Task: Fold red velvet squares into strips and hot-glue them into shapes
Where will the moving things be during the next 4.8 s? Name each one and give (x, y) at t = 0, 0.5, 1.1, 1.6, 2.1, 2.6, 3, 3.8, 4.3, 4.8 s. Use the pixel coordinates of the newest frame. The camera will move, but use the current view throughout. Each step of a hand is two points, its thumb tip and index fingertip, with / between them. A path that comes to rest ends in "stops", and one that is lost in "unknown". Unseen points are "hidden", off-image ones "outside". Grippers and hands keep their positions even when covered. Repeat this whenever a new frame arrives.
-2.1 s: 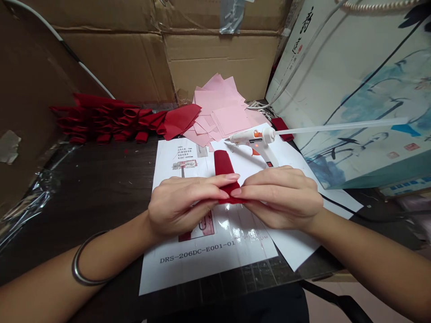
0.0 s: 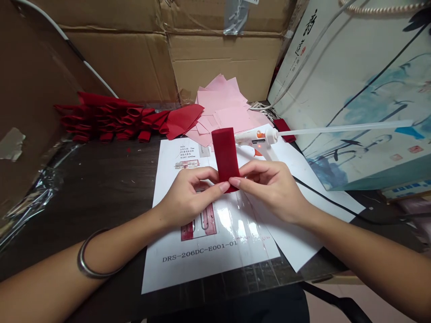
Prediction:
red velvet strip: (226, 159) (228, 161) (220, 173) (216, 170) (233, 168) (230, 166) (232, 169) (232, 169) (231, 168) (231, 166)
left hand: (231, 186)/(231, 189) (230, 182)/(224, 195) (228, 178)/(233, 182) (212, 162)/(217, 166) (222, 176)/(229, 177) (221, 172)/(228, 169) (222, 177)/(230, 177) (221, 177)/(228, 176) (220, 175)/(227, 170) (219, 174)/(227, 171)
right hand: (229, 181)/(231, 184) (227, 183)/(230, 187) (225, 192)/(224, 200) (234, 170)/(233, 177) (247, 153)/(247, 161) (251, 151)/(245, 159) (244, 157)/(244, 165) (255, 150)/(246, 147) (242, 160)/(242, 150) (264, 147)/(271, 129)

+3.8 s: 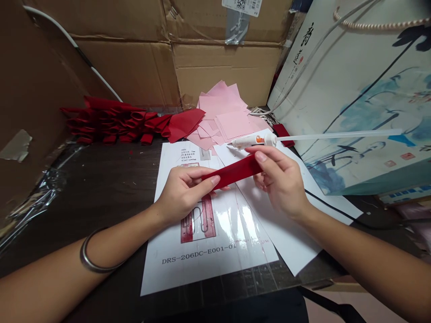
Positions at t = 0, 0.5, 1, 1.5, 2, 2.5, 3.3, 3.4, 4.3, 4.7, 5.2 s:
red velvet strip: (232, 172) (231, 171) (231, 169) (231, 172) (232, 172) (228, 172) (217, 173) stops
left hand: (221, 180)/(228, 179) (221, 178)/(227, 173) (220, 177)/(227, 174) (220, 179)/(228, 170) (219, 179)/(228, 171) (214, 175)/(219, 175) (206, 170)/(210, 173) stops
right hand: (254, 155)/(246, 152) (242, 164)/(242, 154) (263, 151)/(270, 135) (252, 159)/(262, 138) (263, 155)/(268, 142) (261, 155)/(259, 158) (249, 168)/(250, 168) stops

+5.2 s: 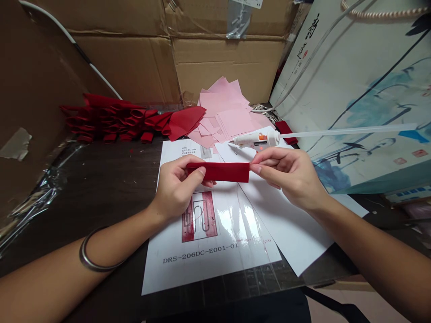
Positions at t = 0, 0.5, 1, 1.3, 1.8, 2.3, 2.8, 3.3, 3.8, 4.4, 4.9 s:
red velvet strip: (219, 171) (219, 171) (219, 172) (218, 172) (219, 172) (219, 172) (219, 173) (217, 166) (227, 166) (137, 94) hidden
red velvet square: (187, 121) (187, 121) (187, 121) (187, 121) (187, 121) (187, 121) (187, 121) (187, 121) (187, 121) (187, 121) (192, 114)
left hand: (207, 169)/(211, 171) (206, 170)/(210, 172) (206, 170)/(211, 172) (206, 170)/(211, 172) (206, 170)/(210, 173) (207, 170)/(211, 173) (207, 170)/(211, 172) (206, 165)/(210, 167) (219, 170)/(222, 171) (135, 91)/(139, 98) (197, 118)/(190, 112)
right hand: (251, 167)/(253, 169) (251, 168)/(252, 169) (252, 167)/(252, 170) (252, 169)/(250, 174) (252, 168)/(250, 175) (251, 169)/(250, 174) (252, 170)/(252, 174) (248, 164)/(247, 168) (246, 162)/(249, 163) (234, 176)/(228, 171) (231, 187)/(222, 179)

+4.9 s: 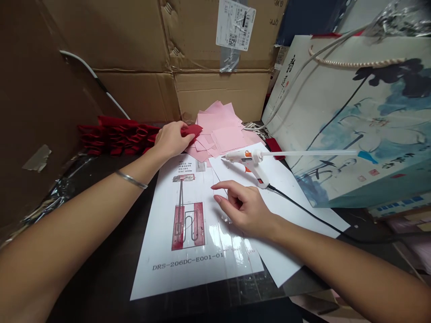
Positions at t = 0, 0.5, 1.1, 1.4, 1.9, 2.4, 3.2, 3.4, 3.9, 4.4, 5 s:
red velvet square: (190, 133) (190, 121) (218, 178) (210, 184) (217, 171) (211, 184) (217, 183) (219, 180) (221, 179) (220, 183) (221, 188)
left hand: (195, 136)/(189, 130) (188, 116)/(189, 118) (202, 164)/(204, 174) (205, 167)/(205, 171) (205, 167)/(202, 167) (206, 175)/(209, 176) (215, 188)/(214, 178) (198, 171)/(206, 192) (203, 177)/(218, 186) (188, 168)/(217, 173) (214, 189)/(215, 178)
right hand: (219, 199)/(212, 192) (220, 196)/(214, 189) (216, 185)/(216, 178) (217, 180)/(211, 180) (227, 183)/(222, 189) (236, 181)/(229, 157) (227, 185)/(221, 178) (231, 180)/(227, 185) (235, 179)/(229, 183) (233, 183)/(229, 190) (254, 165)/(220, 171)

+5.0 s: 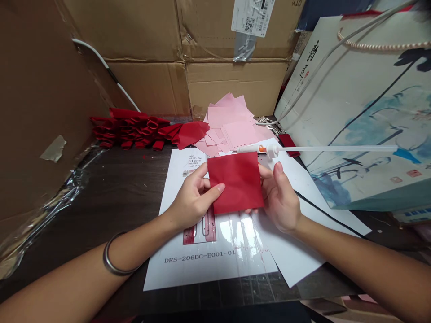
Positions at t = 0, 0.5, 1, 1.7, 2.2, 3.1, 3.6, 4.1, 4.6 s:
red velvet square: (235, 183) (227, 183) (224, 188) (223, 189) (225, 187) (230, 192) (226, 189) (233, 188) (233, 187)
left hand: (227, 184)/(227, 173) (222, 186)/(224, 170) (213, 192)/(219, 161) (220, 186)/(222, 172) (216, 167)/(216, 158) (215, 181)/(219, 170) (214, 178)/(217, 170) (225, 183)/(228, 167) (226, 191)/(231, 192)
right hand: (272, 160)/(233, 166) (244, 177)/(242, 154) (232, 200)/(223, 184) (234, 203)/(224, 191) (239, 193)/(229, 189) (264, 178)/(259, 159) (241, 190)/(227, 177) (236, 198)/(226, 189) (240, 192)/(233, 181)

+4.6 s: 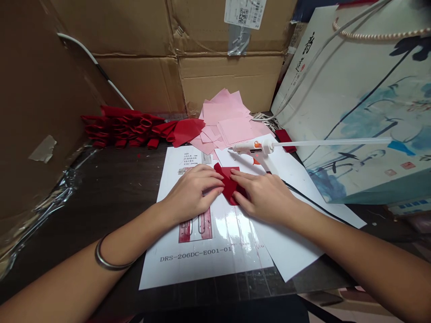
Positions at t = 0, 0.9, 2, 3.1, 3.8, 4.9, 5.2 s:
left hand: (222, 188)/(227, 189) (224, 192)/(233, 190) (228, 197)/(234, 182) (227, 200)/(231, 187) (227, 200)/(231, 187) (227, 202)/(230, 183) (227, 201)/(229, 184)
right hand: (236, 189)/(229, 178) (242, 194)/(231, 181) (243, 194)/(232, 180) (246, 192)/(234, 185) (246, 192)/(236, 184) (242, 200)/(222, 198) (240, 203)/(219, 195)

